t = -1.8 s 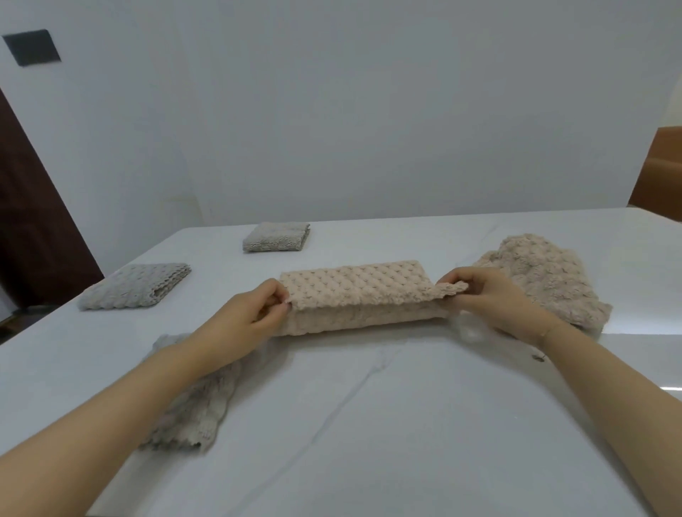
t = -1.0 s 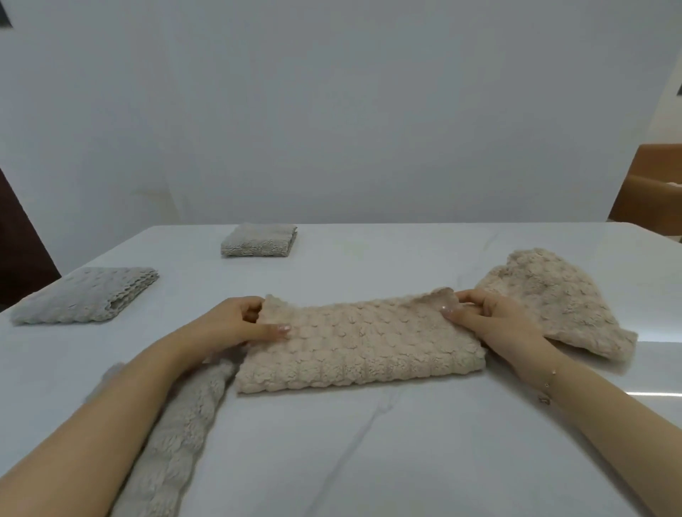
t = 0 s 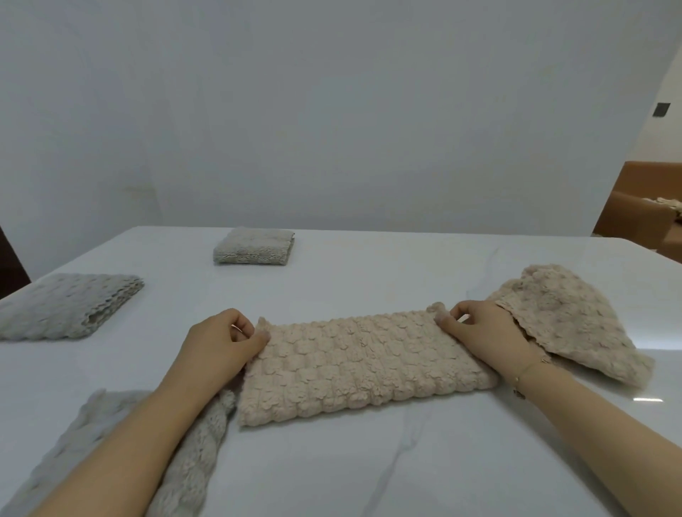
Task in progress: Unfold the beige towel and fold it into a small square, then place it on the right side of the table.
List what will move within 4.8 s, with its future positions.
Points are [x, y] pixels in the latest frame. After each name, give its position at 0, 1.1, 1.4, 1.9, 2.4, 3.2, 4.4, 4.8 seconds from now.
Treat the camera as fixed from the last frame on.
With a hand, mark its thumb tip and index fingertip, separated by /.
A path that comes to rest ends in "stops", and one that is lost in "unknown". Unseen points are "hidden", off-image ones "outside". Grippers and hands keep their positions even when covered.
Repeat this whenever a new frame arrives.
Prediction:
beige textured towel: [360, 362] [359, 360] [355, 356] [366, 356] [377, 359] [377, 350] [417, 335] [427, 341]
left hand: [269, 330]/[254, 338] [262, 311]/[256, 292] [335, 355]/[333, 332] [334, 362]/[328, 324] [321, 329]/[314, 337] [314, 299]/[305, 297] [388, 386]/[408, 334] [393, 377]/[418, 333]
right hand: [436, 311]/[448, 329] [443, 298]/[449, 309] [365, 348]/[359, 316] [401, 351]/[398, 315] [446, 348]/[430, 306] [443, 341]/[434, 360] [445, 321]/[446, 293] [462, 339]/[461, 302]

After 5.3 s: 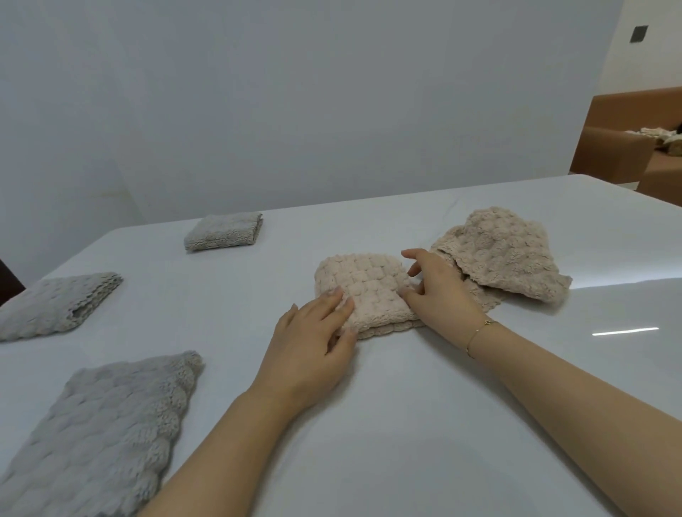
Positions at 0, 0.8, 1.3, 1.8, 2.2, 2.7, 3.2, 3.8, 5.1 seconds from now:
beige textured towel: [371, 291] [368, 295] [352, 311] [345, 312] [347, 313] [354, 314] [367, 315] [359, 302] [437, 195]
left hand: [351, 326]/[358, 296] [357, 287]/[351, 265] [322, 291]/[315, 297] [319, 285]/[312, 297] [328, 298]/[302, 313] [341, 277]/[345, 262] [353, 301]/[350, 276] [340, 274]/[325, 262] [398, 220]/[396, 212]
right hand: [398, 284]/[400, 251] [377, 301]/[376, 273] [377, 291]/[371, 274] [357, 335]/[347, 286] [355, 336]/[348, 286] [356, 342]/[356, 280] [382, 302]/[382, 276] [367, 286]/[374, 270] [443, 181]/[444, 186]

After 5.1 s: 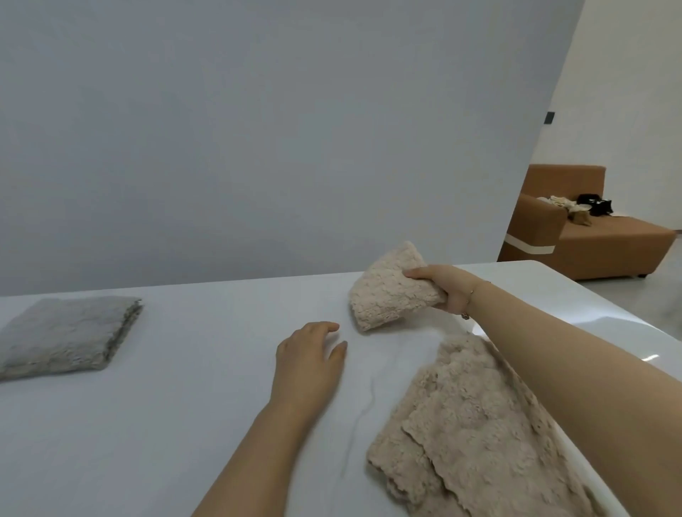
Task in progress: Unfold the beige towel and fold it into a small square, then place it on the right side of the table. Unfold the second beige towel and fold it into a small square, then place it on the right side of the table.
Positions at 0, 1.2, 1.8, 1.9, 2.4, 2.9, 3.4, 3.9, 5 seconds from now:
beige textured towel: [392, 289] [398, 302] [388, 305] [389, 303] [396, 302] stops
beige textured towel: [405, 460] [405, 460] [405, 460] [405, 460] [405, 460] [436, 496] [385, 472] [281, 470] [281, 514]
beige textured towel: [492, 432] [492, 432] [492, 432] [492, 432] [492, 432] [484, 444] [472, 422] [475, 417] [516, 425]
left hand: [342, 338]/[339, 320] [342, 339]/[343, 324] [341, 339]/[343, 326] [341, 339]/[343, 326] [336, 341]/[343, 328] [416, 423]/[416, 420] [345, 443]/[359, 451] [154, 494]/[156, 483] outside
right hand: [401, 275]/[401, 278] [405, 298]/[417, 298] [372, 293]/[374, 269] [367, 302]/[372, 279] [369, 295]/[371, 283] [467, 402]/[455, 374] outside/[432, 423] [459, 478]/[451, 456] outside/[377, 500]

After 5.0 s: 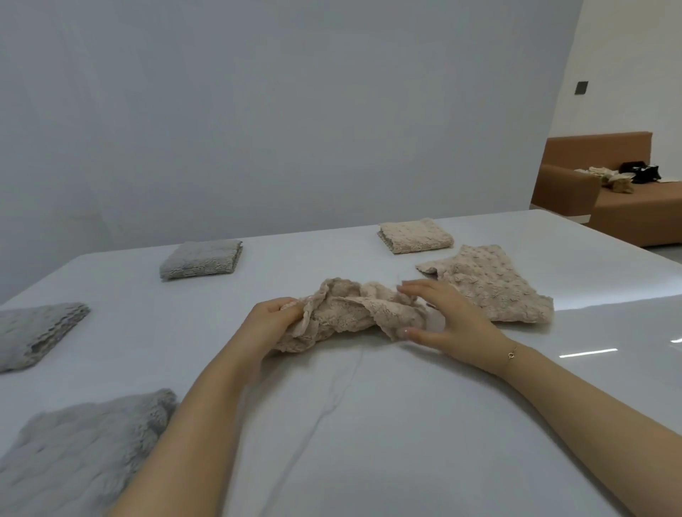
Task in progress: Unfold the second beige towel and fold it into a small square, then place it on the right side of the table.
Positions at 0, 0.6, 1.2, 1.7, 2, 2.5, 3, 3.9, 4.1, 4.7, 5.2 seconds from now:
beige textured towel: [346, 312] [330, 341] [337, 355] [342, 338] [342, 339] [332, 328] [328, 322] [346, 386] [344, 386] [351, 391] [347, 392]
left hand: [308, 307]/[308, 322] [263, 295]/[266, 302] [325, 329]/[320, 311] [329, 330]/[326, 309] [323, 324]/[321, 308] [350, 387]/[340, 378] [326, 363]/[325, 377] [259, 406]/[255, 400] [259, 365]/[254, 367] [252, 352]/[240, 364] [252, 348]/[235, 365]
right hand: [399, 331]/[396, 293] [415, 348]/[410, 348] [363, 311]/[366, 316] [369, 250]/[372, 260] [377, 258]/[378, 253] [392, 390]/[378, 350] [417, 348]/[402, 343] [457, 347]/[439, 346] [432, 336]/[440, 348] [422, 323]/[443, 344] [415, 315]/[432, 338]

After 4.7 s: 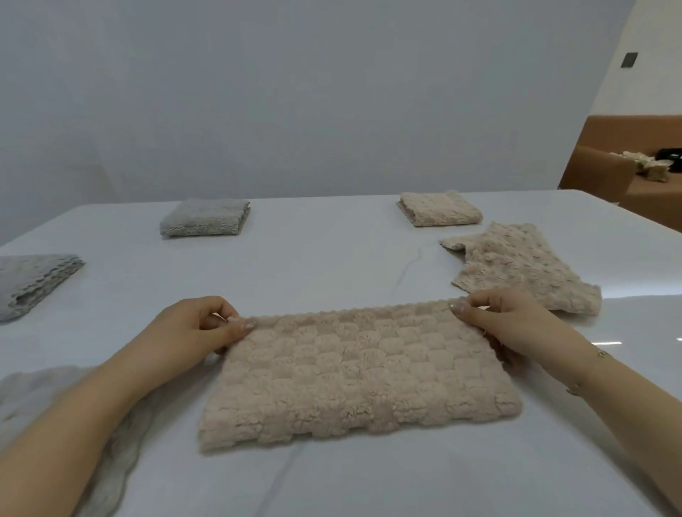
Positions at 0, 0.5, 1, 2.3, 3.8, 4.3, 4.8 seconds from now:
beige textured towel: [360, 370] [357, 368] [358, 365] [371, 364] [401, 400] [413, 409] [378, 366]
left hand: [257, 322]/[242, 334] [256, 317]/[237, 334] [250, 315]/[240, 312] [239, 368]/[264, 331] [456, 415]/[477, 421] [355, 366]/[384, 357] [330, 327]/[319, 309]
right hand: [450, 304]/[471, 329] [443, 294]/[460, 321] [459, 289]/[469, 296] [463, 336]/[451, 309] [509, 404]/[480, 369] [475, 380]/[513, 391] [394, 298]/[391, 310]

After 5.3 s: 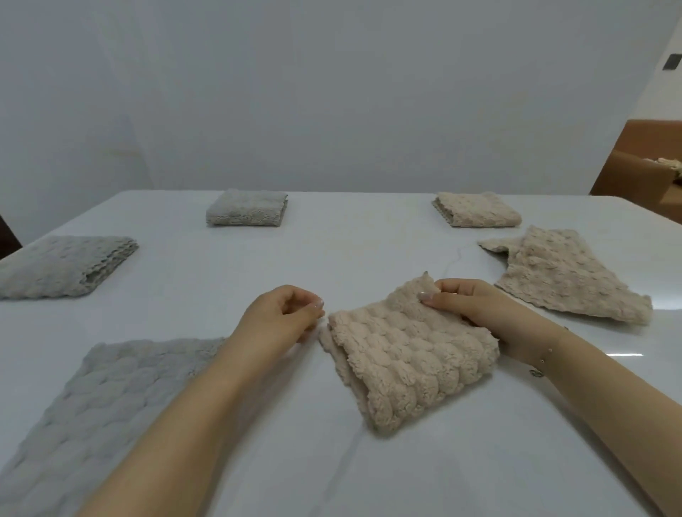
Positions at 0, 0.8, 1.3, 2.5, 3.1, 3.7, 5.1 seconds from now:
beige textured towel: [406, 352] [404, 355] [413, 353] [421, 367] [398, 361] [401, 366] [423, 373]
left hand: [319, 298]/[323, 301] [335, 317]/[327, 325] [405, 330]/[412, 317] [357, 340]/[364, 343] [414, 413]/[398, 398] [380, 346]/[379, 348] [387, 347]/[363, 317]
right hand: [422, 301]/[419, 310] [413, 305]/[411, 313] [424, 291]/[408, 299] [473, 335]/[457, 307] [388, 358]/[366, 314] [409, 329]/[384, 302] [419, 351]/[467, 341]

